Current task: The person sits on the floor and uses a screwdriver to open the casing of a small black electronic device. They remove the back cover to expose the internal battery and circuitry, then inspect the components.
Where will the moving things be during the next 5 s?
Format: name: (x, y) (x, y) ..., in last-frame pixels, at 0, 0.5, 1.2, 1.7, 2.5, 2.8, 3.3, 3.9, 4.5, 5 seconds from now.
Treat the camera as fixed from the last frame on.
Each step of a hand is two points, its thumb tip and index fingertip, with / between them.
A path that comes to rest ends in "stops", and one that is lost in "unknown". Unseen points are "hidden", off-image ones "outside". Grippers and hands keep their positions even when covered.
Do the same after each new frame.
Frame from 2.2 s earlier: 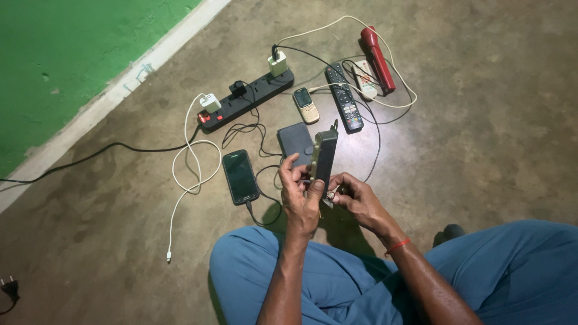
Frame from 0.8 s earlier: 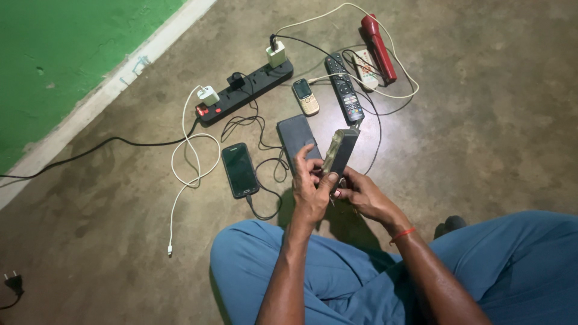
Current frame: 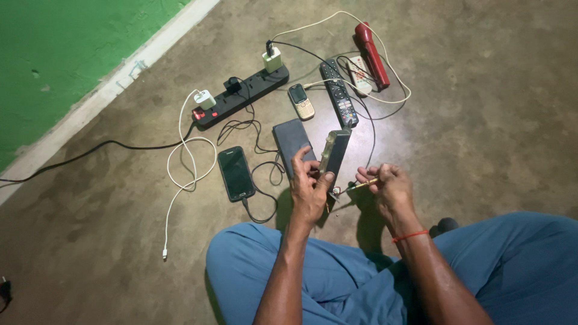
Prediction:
black device casing: (333, 161) (334, 160) (333, 159) (330, 160) (320, 159) (322, 160) (323, 160) (322, 156) stops
black back cover with green battery: (332, 198) (333, 197) (335, 194) (336, 189) (337, 186) (335, 187) (335, 189) (332, 191) stops
left hand: (332, 171)/(308, 148) (334, 170)/(308, 147) (332, 172)/(309, 147) (323, 172)/(307, 147) (313, 171)/(302, 148) (312, 171)/(300, 148) (316, 171)/(300, 148) (322, 169)/(296, 146) (323, 171)/(295, 145) (322, 168)/(292, 147)
right hand: (382, 165)/(379, 166) (380, 161)/(382, 162) (372, 161)/(375, 161) (374, 160)/(376, 159) (345, 189)/(335, 170) (340, 198)/(332, 176) (340, 196)/(335, 176) (338, 197)/(331, 181) (336, 198)/(328, 182) (337, 195)/(335, 184)

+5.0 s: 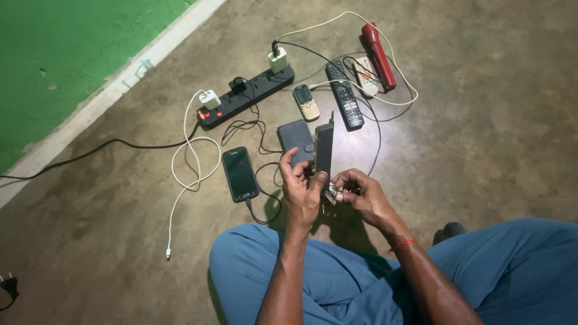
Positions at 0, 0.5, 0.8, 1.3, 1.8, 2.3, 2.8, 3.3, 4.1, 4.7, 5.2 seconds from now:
black device casing: (323, 157) (315, 157) stops
left hand: (325, 171)/(295, 149) (313, 171)/(293, 152) (311, 171)/(293, 152) (308, 169)/(293, 153) (303, 171)/(292, 153) (304, 172)/(296, 154) (305, 172)/(295, 154) (303, 173)/(294, 154) (303, 168)/(294, 154) stops
right hand: (339, 198)/(338, 186) (337, 199)/(338, 192) (338, 200)/(333, 186) (338, 199)/(331, 185) (339, 201)/(332, 184) (339, 202)/(333, 184) (336, 201)/(334, 182) (337, 200)/(333, 182) (345, 206)/(329, 185) (345, 210)/(328, 187) (340, 207)/(329, 188)

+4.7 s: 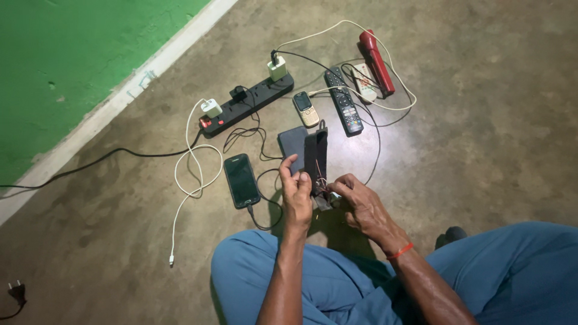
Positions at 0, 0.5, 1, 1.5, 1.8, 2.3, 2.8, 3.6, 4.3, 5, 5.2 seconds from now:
black device casing: (315, 162) (316, 161) (312, 158) (310, 154) (310, 153) (318, 135) (326, 147) (322, 139) (328, 138) (334, 140) (335, 140)
black back cover with green battery: (331, 200) (330, 199) (342, 195) (346, 186) (348, 182) (360, 178) (361, 170) (358, 161) (360, 170) (345, 178) (345, 177)
thin yellow screwdriver: hidden hidden hidden (391, 216) (382, 214) (405, 224) (410, 193) hidden hidden hidden hidden
left hand: (304, 172)/(297, 156) (304, 169)/(296, 151) (301, 168)/(298, 151) (299, 168)/(297, 153) (299, 164)/(303, 154) (308, 142)/(309, 136) (316, 152)/(323, 144) (315, 153)/(319, 139) (320, 150)/(324, 134) (326, 150)/(323, 133) (326, 150)/(323, 132)
right hand: (345, 211)/(329, 188) (341, 208)/(329, 189) (358, 186)/(360, 168) (374, 170)/(360, 176) (383, 164)/(363, 169) (402, 169)/(381, 173) (394, 138)/(376, 147) (388, 129)/(373, 139) (376, 133)/(367, 146) (348, 158)/(351, 149) (348, 158)/(352, 149)

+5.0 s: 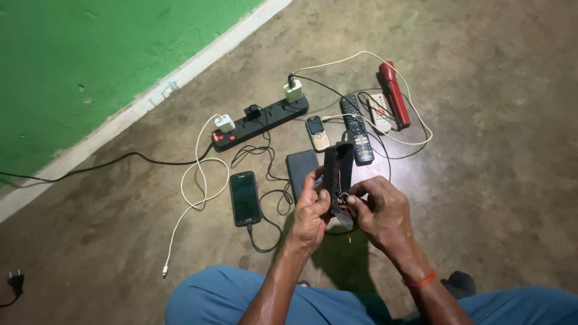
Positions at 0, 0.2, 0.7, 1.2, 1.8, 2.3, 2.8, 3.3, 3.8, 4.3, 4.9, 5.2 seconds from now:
right hand: (350, 199)/(354, 190) (350, 198)/(355, 190) (352, 199)/(355, 193) (352, 196)/(358, 191) (349, 202)/(351, 196) (353, 203)/(351, 196) (355, 198)/(359, 192) (354, 199)/(359, 192) (357, 199)/(359, 193) (357, 201)/(358, 200) (357, 205)/(359, 205) (357, 204)/(361, 207)

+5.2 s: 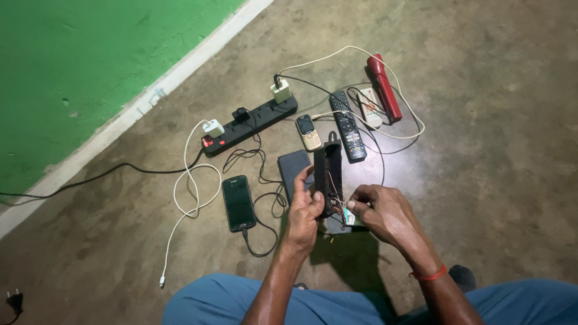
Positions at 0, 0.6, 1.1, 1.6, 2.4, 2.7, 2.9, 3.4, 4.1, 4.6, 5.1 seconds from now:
black device casing: (328, 178) (325, 177) (325, 178) (325, 178) (325, 179) (319, 176) (316, 174) (309, 172) (309, 171) (305, 171) (303, 172)
black back cover with green battery: (348, 222) (348, 221) (349, 221) (349, 222) (348, 221) (349, 216) (353, 214) (351, 210) (354, 207) (351, 204) (355, 195)
thin yellow screwdriver: hidden hidden hidden hidden hidden hidden hidden hidden (392, 227) (388, 214) (367, 226)
left hand: (322, 190)/(315, 167) (319, 190)/(315, 167) (316, 189)/(312, 168) (319, 191)/(313, 166) (320, 193)/(319, 170) (310, 189)/(313, 169) (308, 188)/(313, 169) (301, 186)/(310, 170) (300, 185)/(308, 168) (299, 187)/(300, 165) (300, 188)/(299, 162)
right hand: (350, 202)/(355, 206) (355, 199)/(357, 200) (355, 199)/(356, 198) (353, 201)/(356, 203) (352, 201)/(353, 200) (357, 193)/(356, 190) (364, 184)/(362, 179) (378, 174)/(374, 169) (398, 164)/(378, 169) (408, 170)/(397, 165) (382, 192)/(370, 178)

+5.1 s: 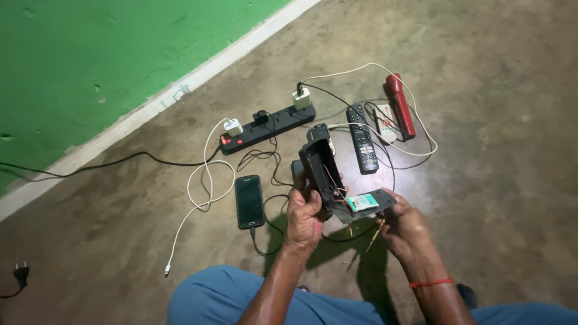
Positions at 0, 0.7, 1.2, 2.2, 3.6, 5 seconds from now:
black back cover with green battery: (365, 205) (367, 204) (367, 199) (369, 197) stops
left hand: (319, 189)/(318, 165) (322, 192)/(322, 168) (320, 187)/(323, 167) (323, 189)/(320, 168) (323, 187)/(318, 166) (326, 192)/(327, 182)
right hand: (393, 205)/(381, 190) (373, 203)/(363, 187) (373, 214)/(359, 182) (372, 202)/(362, 179) (373, 199)/(363, 178) (369, 205)/(368, 177)

